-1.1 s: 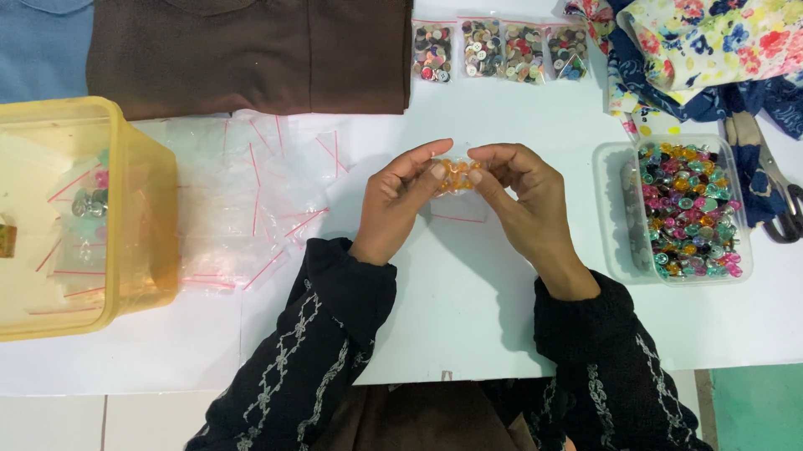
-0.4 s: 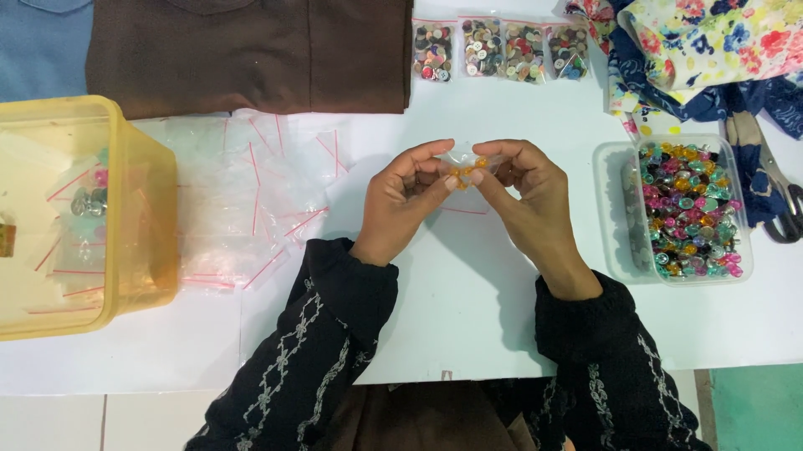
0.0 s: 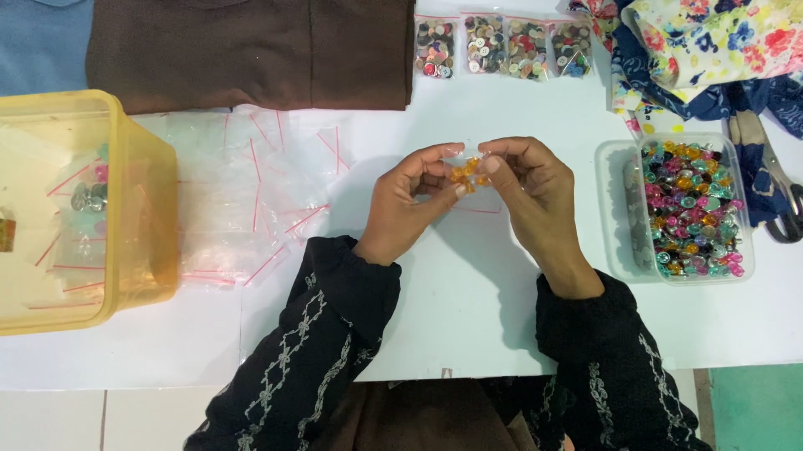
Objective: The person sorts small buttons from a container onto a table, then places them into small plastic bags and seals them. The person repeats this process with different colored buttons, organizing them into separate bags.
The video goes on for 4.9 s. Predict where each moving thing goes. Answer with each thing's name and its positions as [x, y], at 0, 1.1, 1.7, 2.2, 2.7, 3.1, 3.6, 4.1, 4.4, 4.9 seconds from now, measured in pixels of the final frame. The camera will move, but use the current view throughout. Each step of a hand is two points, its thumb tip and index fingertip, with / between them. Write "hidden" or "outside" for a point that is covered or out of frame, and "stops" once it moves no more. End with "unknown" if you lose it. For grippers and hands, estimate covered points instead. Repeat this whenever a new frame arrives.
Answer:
small clear zip bag of orange buttons: [469, 177] [474, 174] [486, 158] [453, 167] [467, 173] [464, 172] [468, 181] [454, 185] stops
left hand: [467, 191]/[459, 149] [470, 197]/[462, 153] [439, 165]/[440, 148] [439, 171]/[419, 122] [458, 185]/[446, 133] [459, 182]/[450, 148] [463, 181]/[462, 162] [446, 165]/[451, 157] [457, 175]/[457, 168] [455, 177]/[454, 171]
right hand: [484, 161]/[480, 150] [491, 155]/[483, 157] [474, 166]/[481, 159] [498, 168]/[470, 158] [470, 174]/[474, 159] [468, 174]/[470, 164] [459, 181]/[462, 174] [472, 167]/[467, 165] [466, 172]/[466, 170] [467, 174]/[469, 176]

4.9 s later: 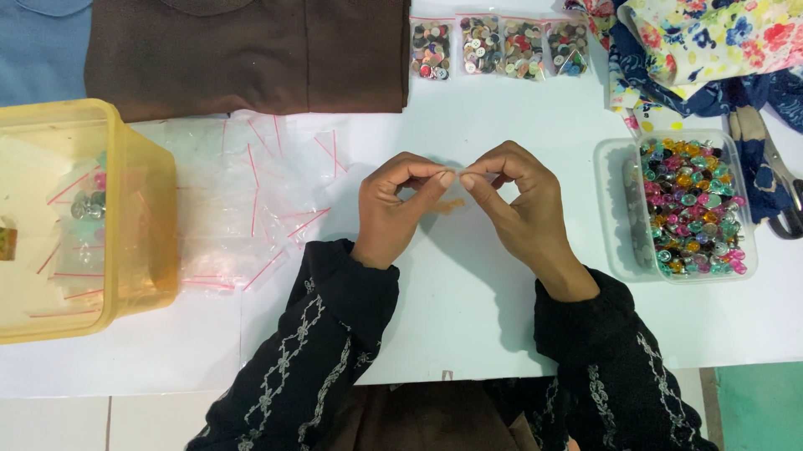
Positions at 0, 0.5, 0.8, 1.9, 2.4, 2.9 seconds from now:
small clear zip bag of orange buttons: [453, 190] [468, 159] [457, 156] [442, 148] [441, 149] [441, 163]
left hand: [450, 179]/[449, 172] [446, 170]/[437, 146] [466, 194]/[452, 155] [444, 184]/[443, 165] [450, 180]/[444, 171] [435, 168]/[442, 158]
right hand: [461, 175]/[464, 177] [498, 149]/[497, 158] [466, 174]/[463, 169] [454, 185]/[457, 181] [458, 179]/[460, 178] [448, 180]/[451, 169]

